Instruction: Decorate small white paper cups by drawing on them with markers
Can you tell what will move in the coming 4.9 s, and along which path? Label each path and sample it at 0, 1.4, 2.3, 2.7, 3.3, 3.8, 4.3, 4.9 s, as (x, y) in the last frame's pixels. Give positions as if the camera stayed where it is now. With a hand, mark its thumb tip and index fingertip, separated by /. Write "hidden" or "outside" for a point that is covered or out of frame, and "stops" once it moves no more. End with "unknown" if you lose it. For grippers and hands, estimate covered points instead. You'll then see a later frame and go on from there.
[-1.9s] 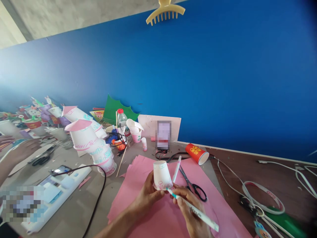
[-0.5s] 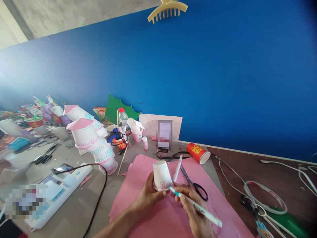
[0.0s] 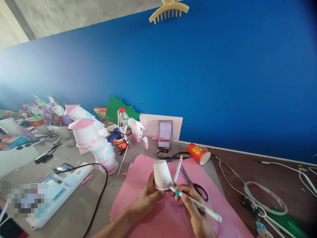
left hand: (167, 191)/(171, 177) (169, 188)/(167, 173) stops

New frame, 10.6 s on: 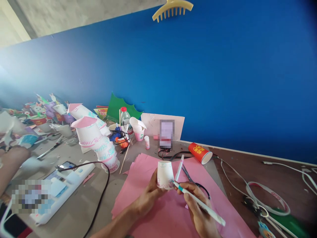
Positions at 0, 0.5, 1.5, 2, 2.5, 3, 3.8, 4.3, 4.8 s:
white marker with teal band: (199, 202) (198, 206) (196, 204) (198, 204) (195, 205) (196, 206) (194, 206) (193, 206) hidden
left hand: (167, 188)/(168, 170) (170, 190)/(171, 174) (169, 189)/(166, 168) (169, 188)/(167, 168) (170, 189)/(169, 170) (170, 189)/(168, 171) (171, 189)/(168, 169) (170, 190)/(166, 168) (164, 183)/(171, 176)
right hand: (185, 191)/(180, 187) (183, 195)/(178, 193) (182, 191)/(178, 193) (184, 191)/(179, 192) (181, 192)/(177, 193) stops

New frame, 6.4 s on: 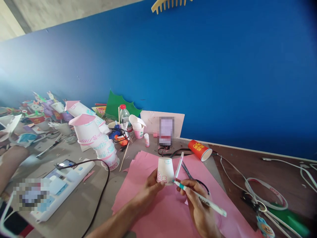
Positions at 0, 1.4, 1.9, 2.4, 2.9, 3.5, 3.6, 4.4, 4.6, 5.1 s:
white marker with teal band: (200, 198) (198, 198) (198, 198) (198, 197) (198, 197) (198, 203) (196, 202) stops

